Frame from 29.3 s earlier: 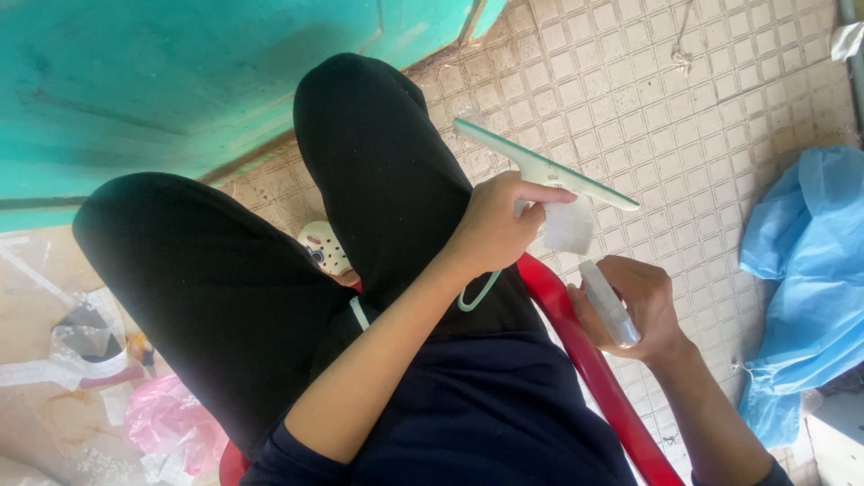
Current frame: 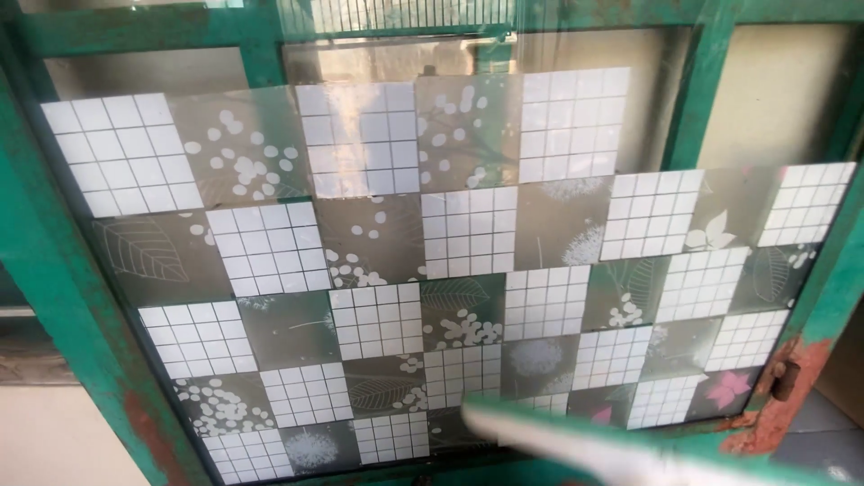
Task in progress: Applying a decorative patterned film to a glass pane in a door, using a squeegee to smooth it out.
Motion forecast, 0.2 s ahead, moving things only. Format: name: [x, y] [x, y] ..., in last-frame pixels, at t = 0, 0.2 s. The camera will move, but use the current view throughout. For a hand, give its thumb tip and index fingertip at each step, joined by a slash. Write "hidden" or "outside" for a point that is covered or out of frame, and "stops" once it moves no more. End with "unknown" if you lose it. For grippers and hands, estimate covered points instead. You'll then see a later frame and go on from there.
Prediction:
left hand: outside/[619, 453] [615, 463]/[601, 403]

